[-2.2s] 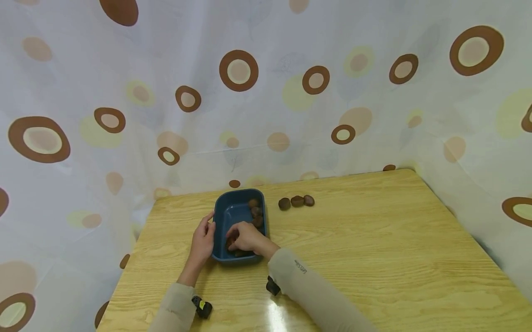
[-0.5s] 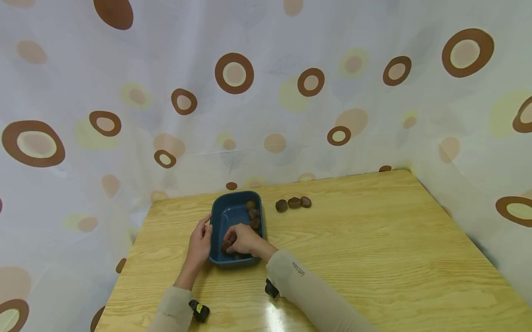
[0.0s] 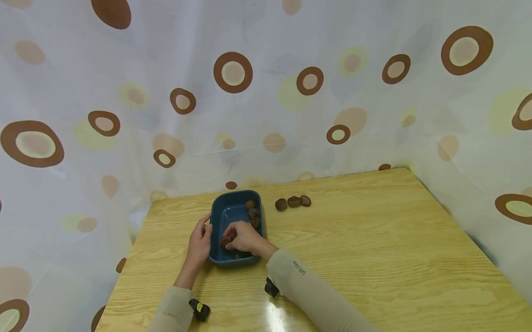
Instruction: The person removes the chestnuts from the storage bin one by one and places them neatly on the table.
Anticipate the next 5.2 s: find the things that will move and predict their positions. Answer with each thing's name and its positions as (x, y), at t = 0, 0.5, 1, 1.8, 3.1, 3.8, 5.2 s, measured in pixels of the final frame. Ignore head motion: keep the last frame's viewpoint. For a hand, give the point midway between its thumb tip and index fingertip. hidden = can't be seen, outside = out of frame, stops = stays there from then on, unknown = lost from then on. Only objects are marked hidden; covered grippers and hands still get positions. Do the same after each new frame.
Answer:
brown chestnut: (226, 242) (227, 239) (231, 228) (255, 211) (301, 192) (316, 192) (316, 198)
right hand: (232, 240) (233, 236) (238, 227) (260, 209) (305, 189) (319, 190) (320, 195)

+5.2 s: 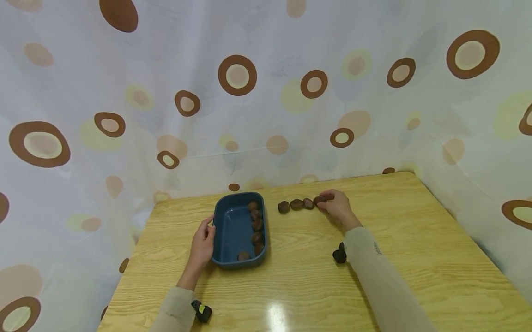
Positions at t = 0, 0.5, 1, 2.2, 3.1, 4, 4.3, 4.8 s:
right hand: (323, 198) (323, 199) (324, 198) (326, 196) (311, 188) (279, 191) (268, 196) (249, 214)

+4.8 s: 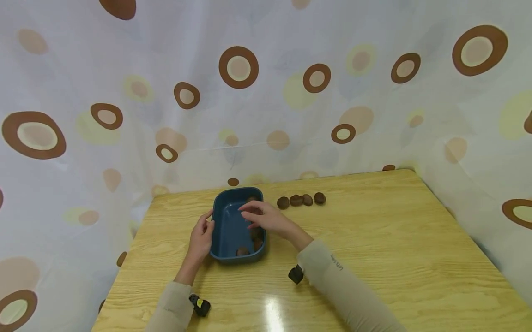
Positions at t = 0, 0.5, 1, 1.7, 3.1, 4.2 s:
brown chestnut: (242, 251) (242, 251) (242, 251) (242, 251) (227, 245) (226, 241)
right hand: (249, 210) (239, 220) (237, 226) (233, 240) (230, 248) (228, 246)

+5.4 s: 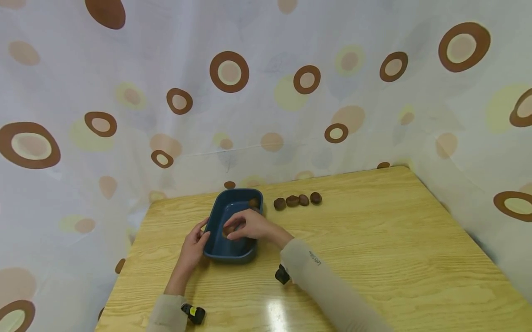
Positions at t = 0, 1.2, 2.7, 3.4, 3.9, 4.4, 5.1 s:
brown chestnut: (229, 230) (286, 200) (329, 196) stops
right hand: (234, 230) (289, 200) (330, 193) stops

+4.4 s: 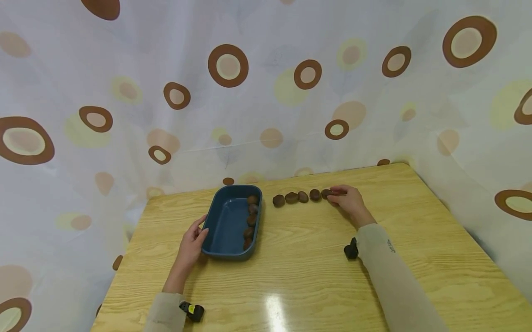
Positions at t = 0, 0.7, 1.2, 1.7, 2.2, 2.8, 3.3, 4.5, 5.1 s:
blue plastic storage bin: (233, 221) (233, 221) (233, 221) (233, 221) (232, 222) (226, 225) (227, 233) (233, 235) (237, 231)
right hand: (332, 192) (332, 192) (328, 185) (309, 184) (284, 192) (266, 199) (258, 201) (231, 229) (229, 243)

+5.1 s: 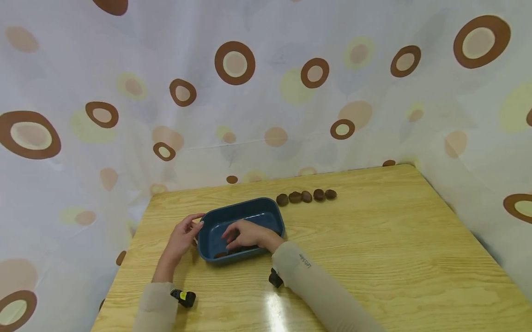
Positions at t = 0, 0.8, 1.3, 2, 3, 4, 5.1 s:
brown chestnut: (221, 255) (222, 253) (222, 251) (221, 243) (228, 235) (256, 210) (279, 199)
right hand: (233, 241) (229, 251) (226, 253) (225, 245) (230, 236) (255, 212) (280, 199)

